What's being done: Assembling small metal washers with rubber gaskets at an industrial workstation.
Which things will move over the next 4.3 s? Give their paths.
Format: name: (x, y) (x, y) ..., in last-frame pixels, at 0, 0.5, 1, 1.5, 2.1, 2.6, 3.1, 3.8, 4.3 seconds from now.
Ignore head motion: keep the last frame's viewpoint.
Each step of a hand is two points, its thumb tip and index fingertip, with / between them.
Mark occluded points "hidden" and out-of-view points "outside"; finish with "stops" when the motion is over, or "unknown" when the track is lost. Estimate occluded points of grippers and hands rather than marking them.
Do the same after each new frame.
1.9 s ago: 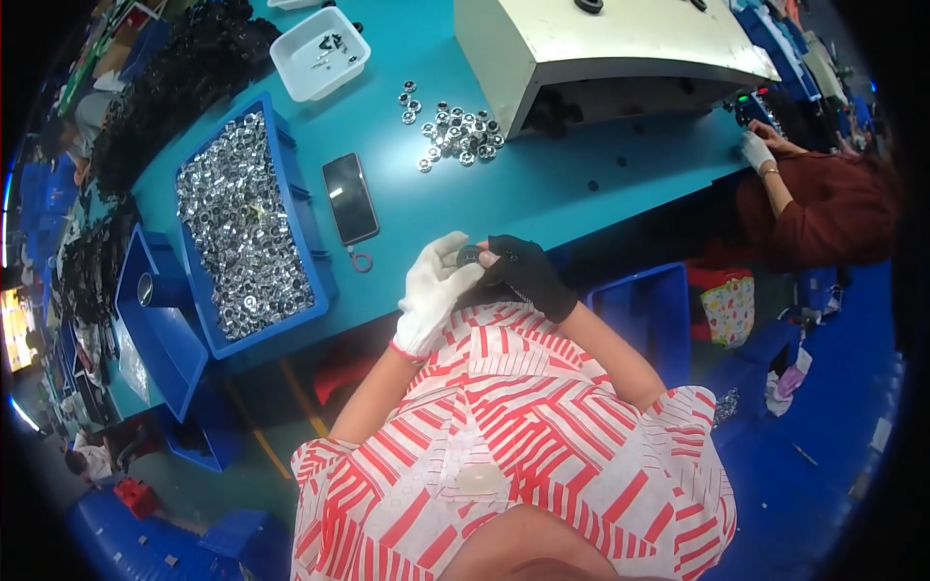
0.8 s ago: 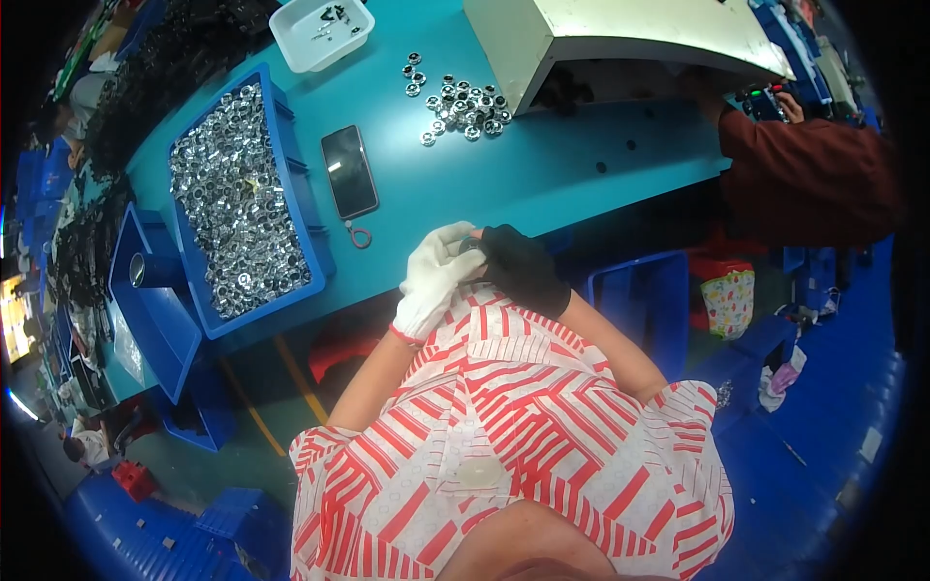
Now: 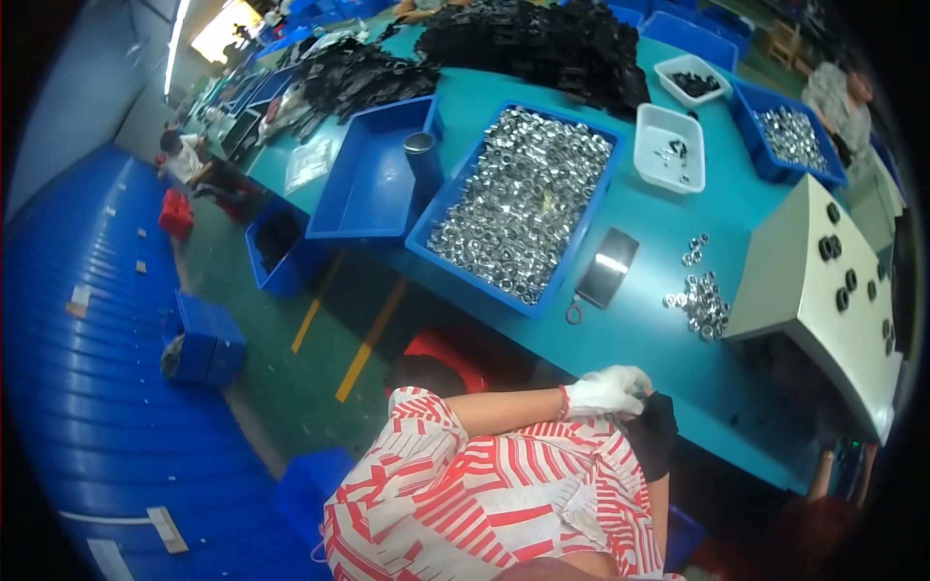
left hand: (642, 407)/(650, 391) (634, 369)/(641, 363) (640, 377)/(649, 367) (644, 380)/(651, 365) (639, 394)/(650, 374) (629, 401)/(648, 370) (644, 381)/(654, 378) (645, 377)/(653, 370) (639, 381)/(651, 377)
right hand: (624, 411)/(646, 389) (624, 386)/(643, 359) (633, 399)/(652, 370) (648, 390)/(655, 372) (653, 388)/(645, 379) (641, 391)/(635, 388) (634, 402)/(651, 376) stops

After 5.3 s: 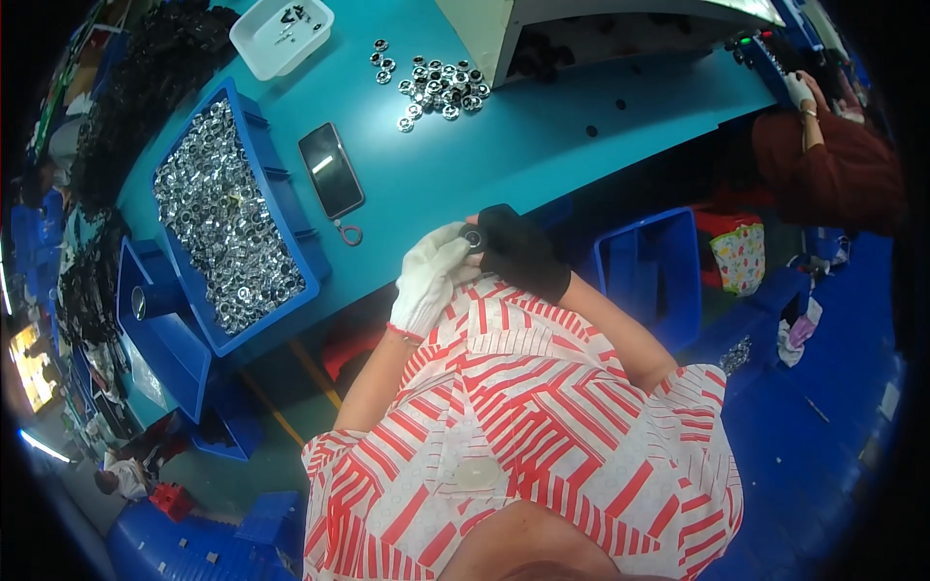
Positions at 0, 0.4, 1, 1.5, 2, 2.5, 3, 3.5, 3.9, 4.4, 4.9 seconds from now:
black rubber ring: hidden hidden hidden hidden (508, 142) (458, 220) (451, 222) (437, 227) (427, 237) (433, 233) (415, 241)
left hand: (465, 242)/(470, 224) (471, 241)/(470, 225) (432, 250)/(431, 242) (435, 255)/(436, 247) (446, 239)/(446, 231) (458, 225)/(456, 200) (441, 226)/(452, 206) (430, 236)/(429, 212) (430, 232)/(418, 204) (437, 232)/(423, 198) (418, 245)/(413, 227)
right hand: (478, 256)/(476, 222) (494, 236)/(483, 228) (521, 236)/(521, 232) (554, 108)/(554, 95) (514, 156)/(512, 138) (480, 231)/(473, 204) (472, 234)/(463, 208) (459, 236)/(447, 212) (460, 256)/(440, 255) (464, 252)/(444, 249) (467, 146)/(466, 130)

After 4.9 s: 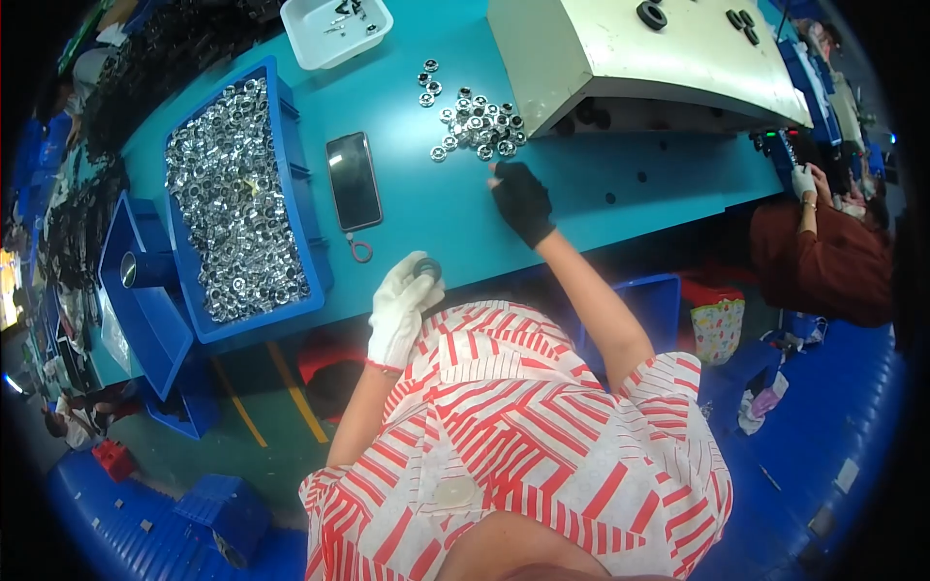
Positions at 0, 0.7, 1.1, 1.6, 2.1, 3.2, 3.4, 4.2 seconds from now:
black rubber ring: (427, 270) (444, 263) (460, 265) (462, 269) (460, 275) (460, 261) (461, 272) (459, 270)
shiny metal washer: (484, 151) (448, 264) (464, 269) hidden hidden hidden hidden hidden
left hand: (430, 275)/(426, 255) (437, 270)/(450, 250) (452, 271)/(462, 248) (471, 275)/(471, 255) (475, 281)/(467, 261) (460, 262)/(465, 247) (470, 274)/(467, 254) (474, 274)/(469, 259)
right hand: (493, 186)/(494, 170) (462, 269)/(461, 252) (475, 276)/(471, 261) (476, 287)/(476, 258) (477, 288)/(475, 263) (472, 282)/(469, 247) (469, 295)/(467, 259) (473, 290)/(466, 260)

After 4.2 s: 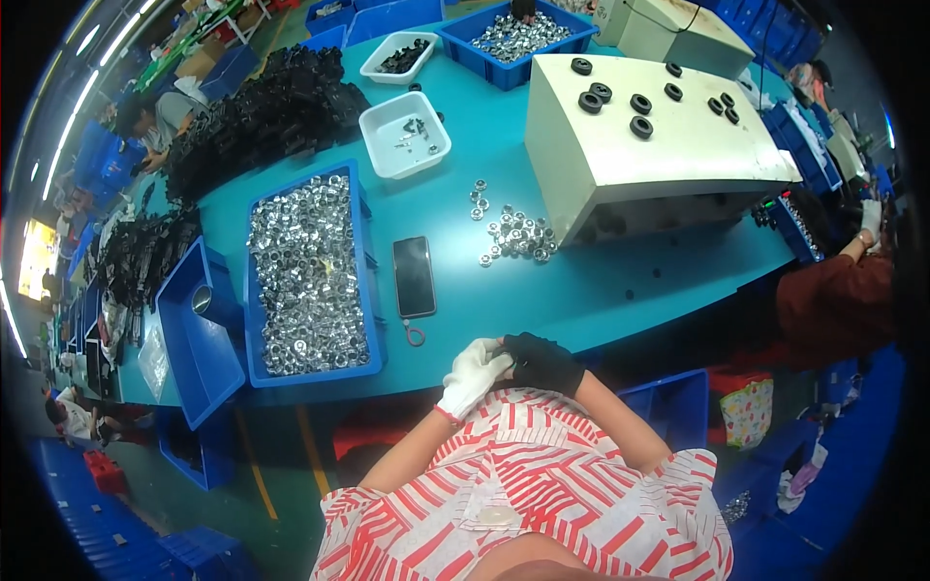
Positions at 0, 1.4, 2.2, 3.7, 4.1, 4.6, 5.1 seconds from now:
black rubber ring: (497, 354) (498, 349) (496, 344) (548, 345) hidden hidden hidden
shiny metal washer: hidden hidden (496, 344) (548, 345) hidden hidden hidden
left hand: (509, 356)/(506, 345) (507, 354)/(502, 341) (499, 342)/(504, 330) (488, 337)/(505, 346) (493, 346)/(506, 355) (502, 350)/(514, 357) (495, 358)/(508, 361)
right hand: (508, 372)/(503, 346) (505, 372)/(505, 345) (515, 356)/(510, 331) (564, 337)/(540, 349) (555, 377)/(564, 372) (616, 304)/(619, 295) (580, 247)/(579, 237)

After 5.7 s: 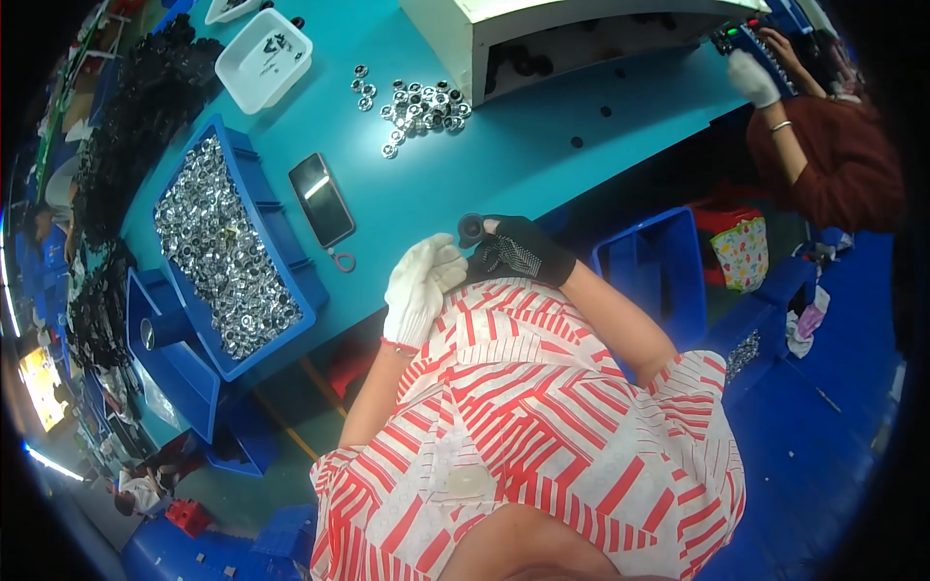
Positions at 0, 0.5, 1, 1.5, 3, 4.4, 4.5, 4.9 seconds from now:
black rubber ring: (471, 228) (445, 249) (429, 261) (395, 274) hidden (447, 244) stops
left hand: (427, 242)/(448, 239) (430, 256)/(445, 241) (419, 265)/(428, 249) (385, 280)/(392, 264) (455, 251)/(441, 233) (445, 245)/(447, 223) (445, 245)/(444, 223) (450, 249)/(449, 232)
right hand: (488, 226)/(472, 229) (462, 266)/(448, 231) (447, 229)/(442, 209) (411, 165)/(407, 154) (457, 262)/(450, 239) (454, 259)/(440, 226) (455, 260)/(440, 228) (456, 263)/(446, 235)

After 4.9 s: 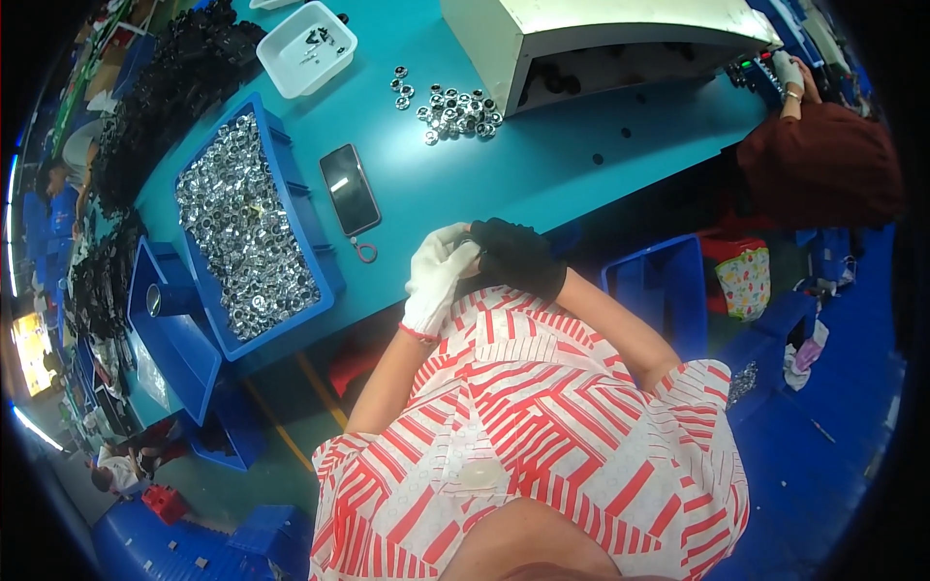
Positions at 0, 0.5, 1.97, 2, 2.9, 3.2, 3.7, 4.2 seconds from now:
black rubber ring: (471, 241) (468, 243) (471, 251) (473, 251) (481, 239) (488, 248) (499, 256) hidden
shiny metal washer: hidden (468, 245) (471, 252) (472, 252) (485, 250) (489, 250) (501, 259) hidden
left hand: (476, 244)/(476, 229) (471, 247)/(469, 228) (478, 255)/(472, 229) (479, 256)/(471, 229) (456, 243)/(464, 234) (478, 257)/(479, 235) (484, 260)/(482, 232) (471, 262)/(464, 244)
right hand: (479, 260)/(472, 232) (480, 260)/(478, 227) (480, 270)/(479, 245) (481, 269)/(480, 245) (487, 248)/(485, 242) (502, 224)/(485, 257) (512, 244)/(497, 257) (557, 246)/(559, 248)

